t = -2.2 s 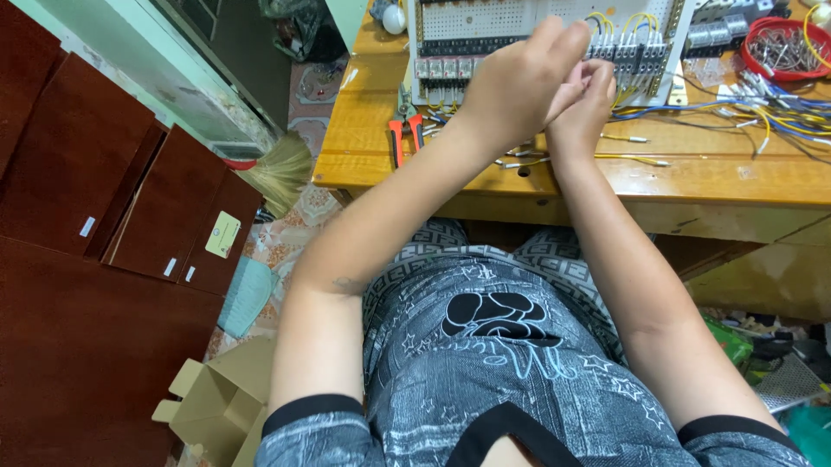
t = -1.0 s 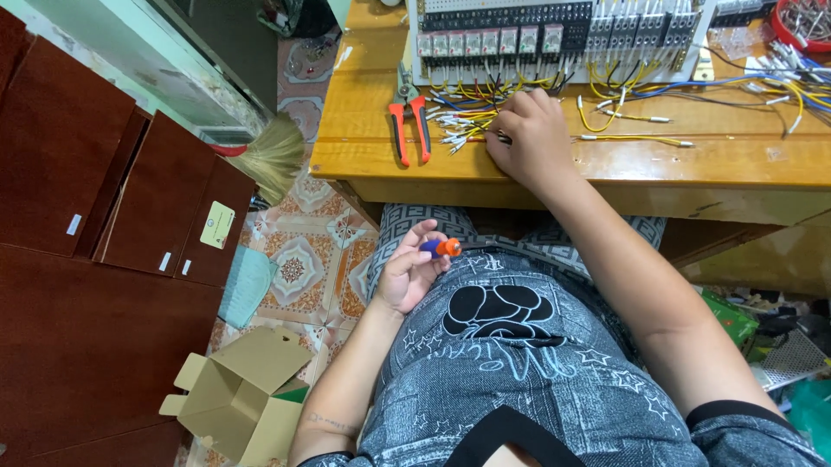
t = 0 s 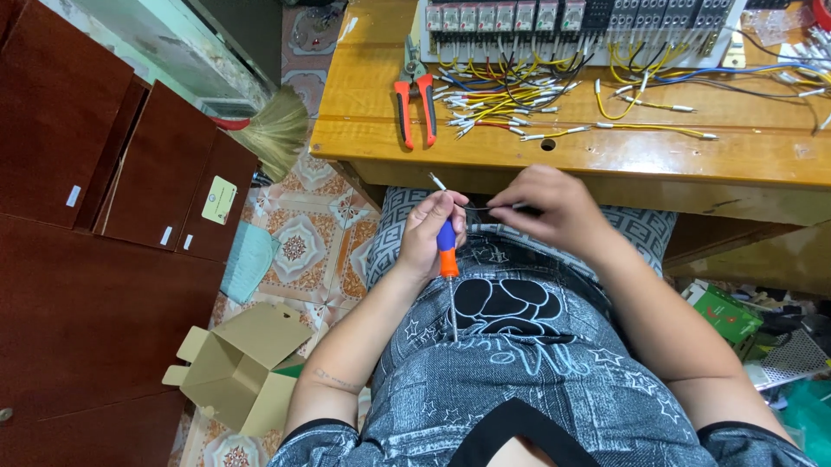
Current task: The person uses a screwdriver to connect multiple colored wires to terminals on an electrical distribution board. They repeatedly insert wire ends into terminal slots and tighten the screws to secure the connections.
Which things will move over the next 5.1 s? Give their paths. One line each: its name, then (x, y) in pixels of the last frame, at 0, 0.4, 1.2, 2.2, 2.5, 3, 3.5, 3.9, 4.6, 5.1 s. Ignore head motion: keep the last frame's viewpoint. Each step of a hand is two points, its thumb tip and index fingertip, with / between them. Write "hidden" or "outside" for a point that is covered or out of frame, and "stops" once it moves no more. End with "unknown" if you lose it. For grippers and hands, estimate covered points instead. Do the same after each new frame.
orange and blue screwdriver: (448, 263) (464, 262) (499, 106) (582, 34) hidden hidden hidden hidden (481, 106) (520, 75)
short black wire with white ends: (478, 208) (504, 213) (567, 86) (587, 84) (587, 92) (576, 91) (575, 84) (567, 86) (569, 71) (564, 71)
left hand: (448, 194)/(467, 199) (491, 198)/(500, 213) (463, 98)/(463, 54) (558, 69)/(589, 49) (595, 48)/(607, 38) (596, 41)/outside (592, 35)/outside (605, 21)/outside (515, 90)/(508, 68) (544, 66)/(545, 62)
right hand: (492, 209)/(493, 206) (510, 191)/(514, 183) (578, 55)/(580, 55) (612, 53)/(630, 38) (608, 57)/(621, 37) (592, 57)/(612, 41) (587, 54)/(605, 44) (582, 56)/(584, 44) (586, 56)/(589, 40) (577, 49)/(590, 45)

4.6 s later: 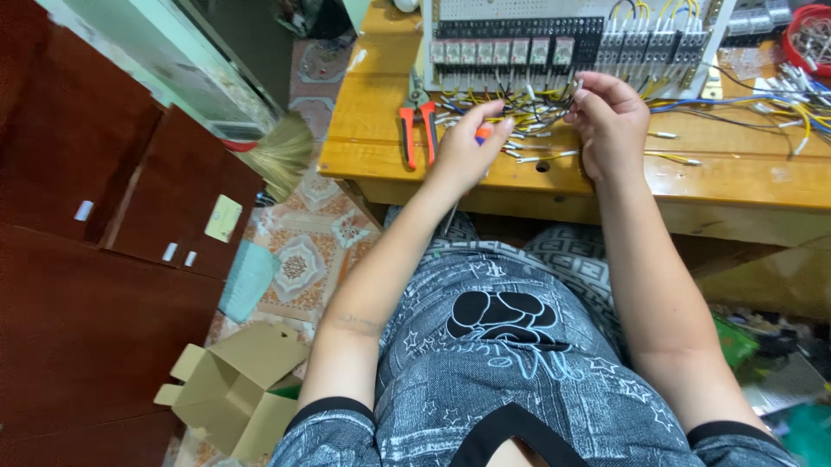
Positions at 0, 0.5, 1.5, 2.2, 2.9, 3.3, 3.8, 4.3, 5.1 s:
orange and blue screwdriver: (480, 136) (516, 109) (496, 112) (533, 83) (565, 73) (566, 73) hidden hidden hidden
left hand: (511, 122)/(505, 102) (538, 101)/(538, 97) (517, 110)/(529, 80) (558, 92)/(555, 54) (579, 84)/(586, 49) (577, 86)/(593, 53) (588, 82)/(622, 55) (602, 69)/(643, 49) (613, 69)/(619, 59)
right hand: (576, 93)/(578, 80) (568, 87)/(579, 84) (565, 88)/(583, 80) (565, 85)/(595, 68) (572, 84)/(595, 64) (574, 93)/(592, 67) (605, 64)/(598, 75) (574, 58)/(583, 50) (559, 71)/(573, 65)

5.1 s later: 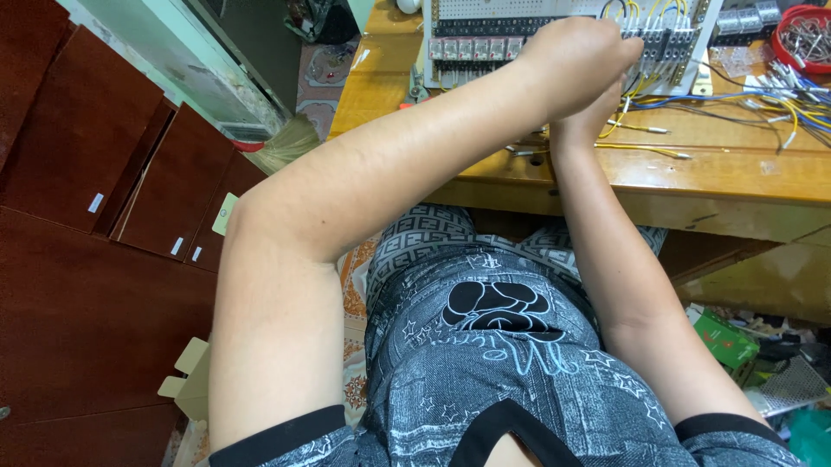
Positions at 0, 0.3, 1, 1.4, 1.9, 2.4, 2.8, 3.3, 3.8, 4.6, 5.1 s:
left hand: (608, 66)/(613, 56) (600, 59)/(605, 70) (504, 60)/(529, 41) (496, 86)/(497, 78) (526, 92)/(537, 79) (518, 91)/(549, 50) (532, 88)/(547, 43) (538, 88)/(532, 43) (534, 83)/(534, 44) stops
right hand: (556, 68)/(569, 62) (553, 75)/(567, 70) (521, 110)/(530, 99) (521, 109)/(528, 102) (534, 107)/(543, 113) (541, 96)/(540, 98) (537, 100)/(533, 104) (537, 94)/(537, 108) (536, 96)/(534, 109) (532, 94)/(534, 107) (530, 89)/(532, 102)

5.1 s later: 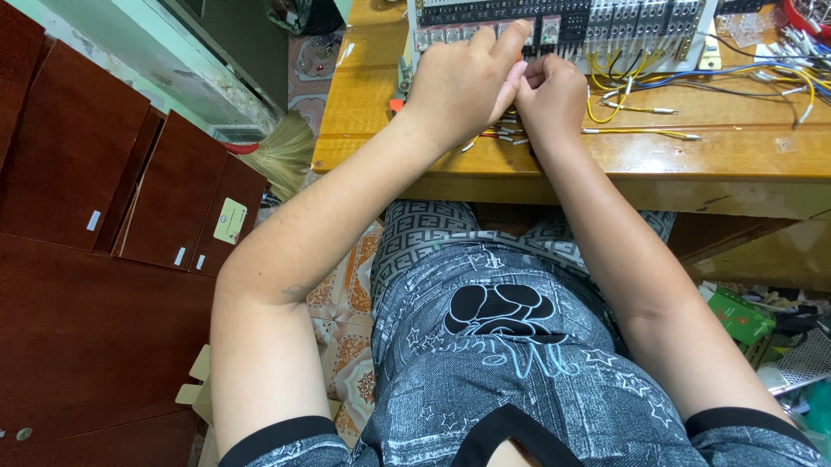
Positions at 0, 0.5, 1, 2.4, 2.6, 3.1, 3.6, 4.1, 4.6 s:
orange and blue screwdriver: hidden (519, 55) hidden (470, 85) (406, 113) (404, 197) (425, 220) stops
left hand: (522, 69)/(523, 23) (521, 66)/(522, 22) (519, 92)/(539, 47) (455, 101)/(457, 84) (382, 133)/(385, 124) (381, 210)/(388, 206) (399, 231)/(406, 226) stops

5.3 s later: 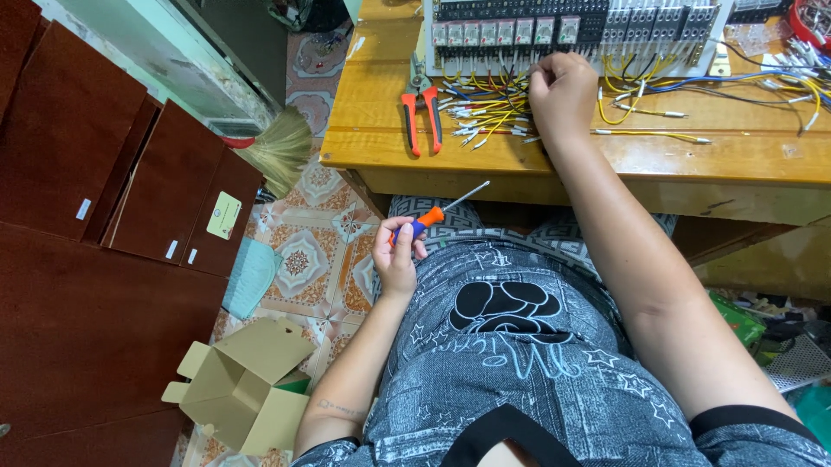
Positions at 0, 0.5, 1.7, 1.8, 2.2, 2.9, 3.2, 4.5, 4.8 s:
orange and blue screwdriver: (431, 218) (432, 217) (439, 128) (453, 95) (494, 74) (534, 57) hidden hidden hidden
left hand: (407, 227)/(413, 223) (408, 226)/(414, 221) (420, 143)/(416, 133) (437, 114)/(433, 103) (484, 85)/(477, 75) (539, 66)/(525, 41) (551, 61)/(567, 20) (544, 61)/(578, 29) (540, 65)/(577, 38)

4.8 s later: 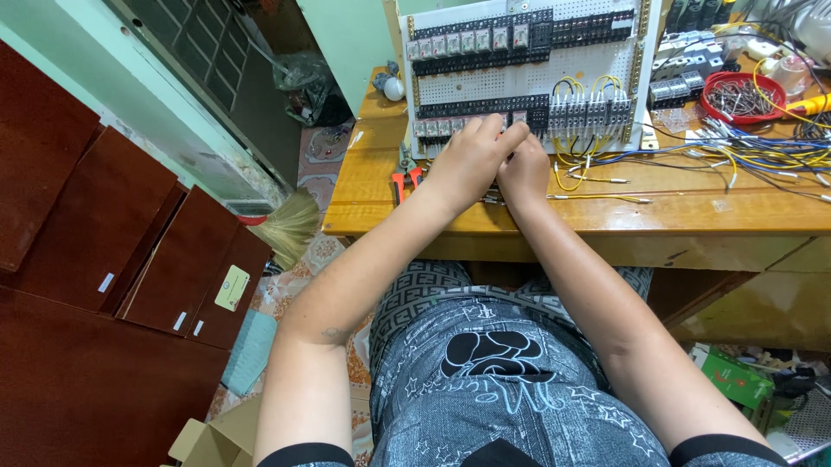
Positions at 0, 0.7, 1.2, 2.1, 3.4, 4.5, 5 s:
orange and blue screwdriver: hidden (459, 236) (407, 302) (410, 298) (414, 297) (421, 276) (431, 264)
short yellow wire with white ends: hidden hidden hidden (483, 161) (613, 169) stops
left hand: (498, 148)/(522, 128) (442, 246)/(441, 241) (392, 317)/(395, 302) (403, 311)/(410, 288) (404, 311)/(412, 288) (416, 284)/(423, 269) (443, 263)/(451, 255)
right hand: (504, 146)/(505, 159) (500, 163)/(505, 166) (479, 169)/(478, 167) (491, 142)/(489, 140) (524, 184)/(518, 177) (479, 192)/(482, 191) (474, 193)/(471, 188)

